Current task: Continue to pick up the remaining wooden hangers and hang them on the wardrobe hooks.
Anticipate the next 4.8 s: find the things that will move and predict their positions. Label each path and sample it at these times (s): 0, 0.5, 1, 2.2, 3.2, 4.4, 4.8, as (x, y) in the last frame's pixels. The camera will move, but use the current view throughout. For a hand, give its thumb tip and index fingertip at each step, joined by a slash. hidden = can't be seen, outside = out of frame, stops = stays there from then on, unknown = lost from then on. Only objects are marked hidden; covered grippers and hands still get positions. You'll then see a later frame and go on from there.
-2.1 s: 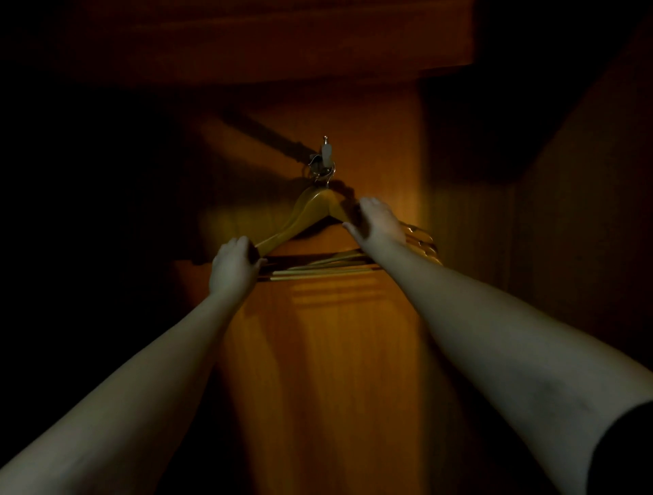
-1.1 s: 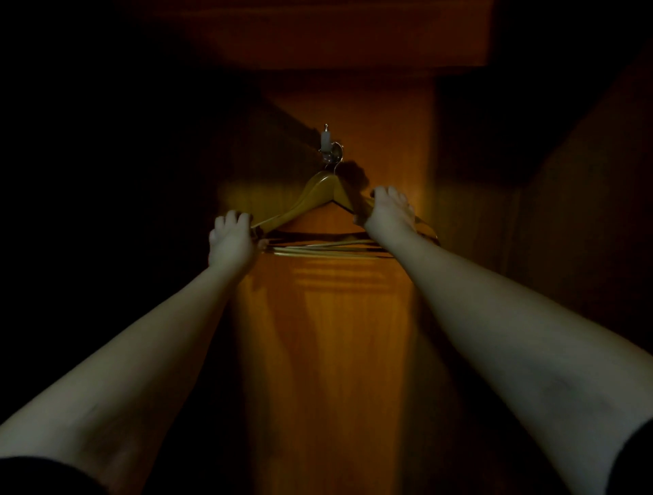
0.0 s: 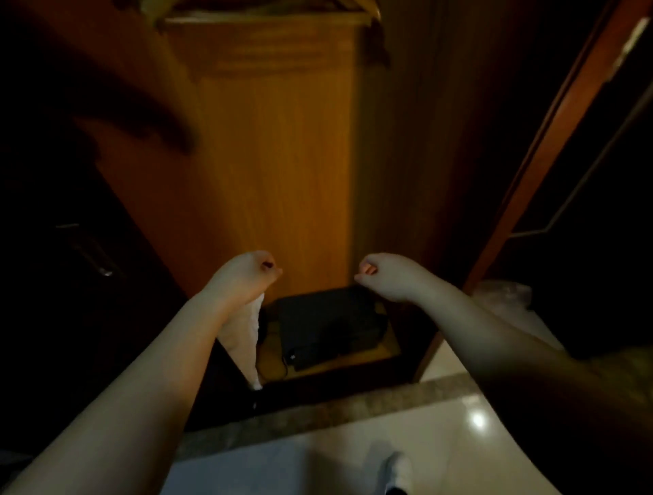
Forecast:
wooden hanger: hidden (584, 372) (584, 372) (584, 372) (590, 378) (575, 385) (575, 389)
left hand: (282, 265)/(279, 260) (402, 385)/(397, 378) (576, 452)/(565, 448) (612, 399)/(607, 401) (585, 410)/(582, 409) (578, 414)/(569, 408) (574, 416)/(568, 414)
right hand: (355, 273)/(358, 270) (495, 456)/(494, 452) outside outside (599, 412)/(601, 420) (580, 425)/(574, 423) (625, 444)/(632, 450)

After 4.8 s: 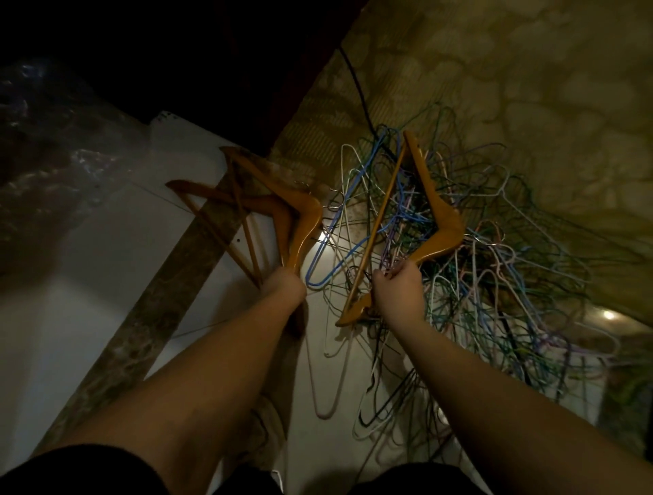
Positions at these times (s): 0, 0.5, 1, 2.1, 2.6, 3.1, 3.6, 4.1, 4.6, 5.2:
wooden hanger: (431, 229) (431, 228) (432, 204) hidden hidden hidden hidden hidden hidden hidden
wooden hanger: (263, 220) (253, 222) (256, 232) hidden hidden hidden hidden hidden hidden hidden
wooden hanger: (292, 214) (283, 217) (283, 204) hidden hidden hidden hidden hidden hidden hidden
left hand: (298, 283)/(291, 285) (267, 276)/(256, 280) (273, 277)/(265, 263) unknown
right hand: (376, 269)/(389, 271) (396, 261)/(412, 269) (417, 244)/(412, 244) unknown

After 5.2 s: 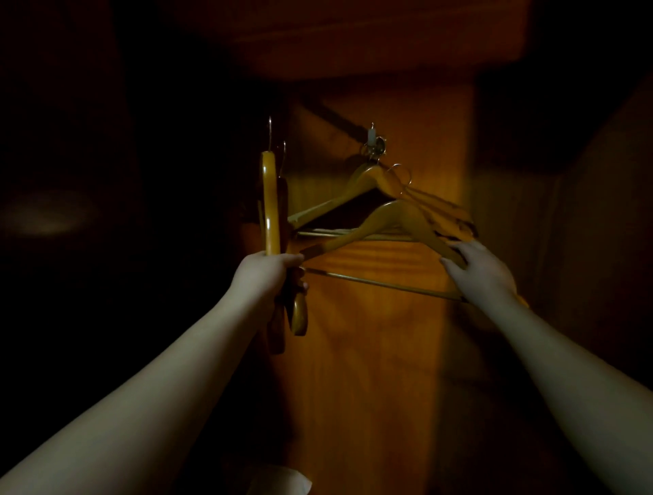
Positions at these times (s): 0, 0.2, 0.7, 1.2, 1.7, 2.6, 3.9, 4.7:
wooden hanger: (398, 230) (401, 203) (383, 181) (372, 191) (373, 190) (371, 191) (328, 192) (328, 192)
wooden hanger: (289, 237) (288, 223) (283, 215) (288, 213) (287, 214) (277, 229) (250, 244) (360, 251)
wooden hanger: (270, 212) (270, 198) (264, 189) (269, 187) (269, 187) (262, 205) (228, 226) (242, 209)
left hand: (302, 257)/(299, 262) (301, 244)/(295, 248) (296, 232)/(290, 238) (299, 230)/(297, 235) (299, 232)/(294, 237) (293, 251)/(284, 256) (256, 276)/(256, 280) (268, 249)/(265, 263)
right hand: (443, 258)/(447, 243) (444, 233)/(450, 221) (424, 202)/(430, 193) (412, 212)/(420, 206) (414, 211)/(418, 203) (410, 222)/(434, 199) (257, 249)/(253, 247) (383, 282)/(397, 262)

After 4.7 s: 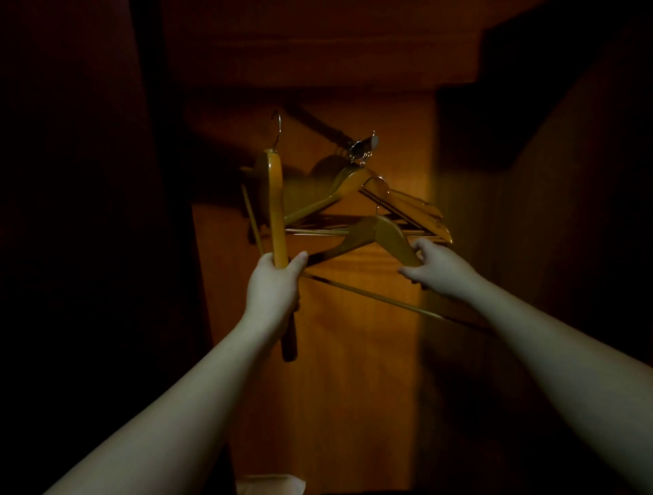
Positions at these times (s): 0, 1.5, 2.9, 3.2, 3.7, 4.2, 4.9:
wooden hanger: (375, 245) (361, 190) (363, 191) (368, 191) (366, 186) stops
wooden hanger: (272, 212) (302, 178) (302, 186) (307, 195) (318, 218) (375, 207) (389, 167)
left hand: (303, 248)/(296, 262) (311, 207)/(316, 223) (309, 216)/(318, 230) (320, 230)/(326, 245) (365, 269)/(367, 279) (324, 228)/(314, 220) (338, 186)/(325, 176)
right hand: (397, 270)/(404, 252) (390, 199)/(395, 188) (388, 205)/(398, 192) (376, 193)/(381, 190) (330, 228)/(329, 239) (398, 212)/(403, 232) (415, 181)/(423, 158)

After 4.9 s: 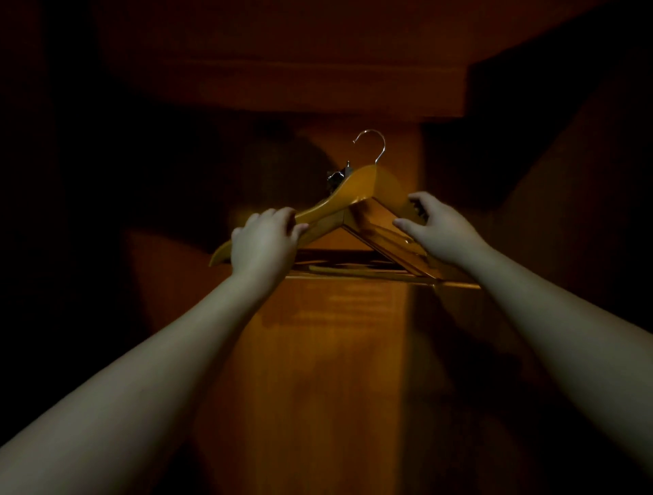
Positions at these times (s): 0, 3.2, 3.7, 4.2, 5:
wooden hanger: (365, 202) hidden (340, 227) (336, 237) hidden

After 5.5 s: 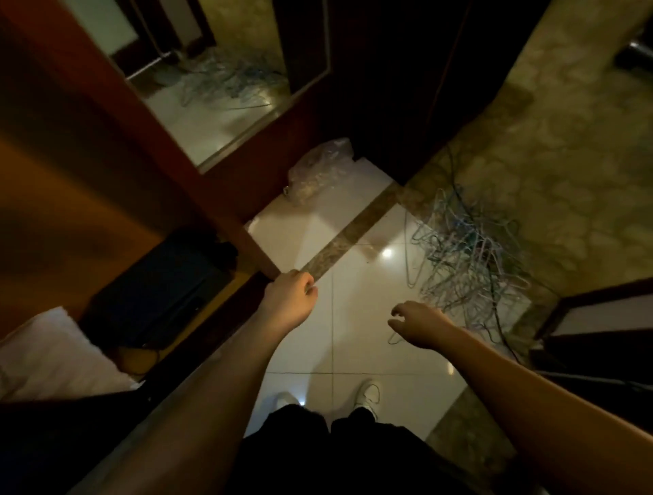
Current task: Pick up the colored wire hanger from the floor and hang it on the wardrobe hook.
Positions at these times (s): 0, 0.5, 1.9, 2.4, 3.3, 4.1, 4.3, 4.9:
bunch of colored wire hangers: hidden hidden (461, 269) (469, 264) (486, 257) (460, 241) (460, 233) (467, 221)
thin dark wire hanger: (400, 333) (400, 333) (400, 333) (400, 333) (400, 333) (405, 321) (411, 324) (451, 290)
left hand: (315, 284)/(312, 284) (409, 245)/(406, 252) (462, 280)/(458, 272) (469, 268)/(465, 270) (487, 258)/(493, 259) (467, 232)/(465, 240) (466, 227)/(465, 236) (476, 220)/(475, 228)
right hand: (386, 319)/(392, 313) (477, 299)/(475, 303) (476, 281)/(486, 293) (497, 274)/(493, 279) (494, 251)/(492, 246) (442, 300)/(443, 297) (439, 297)/(436, 304) (483, 263)/(479, 264)

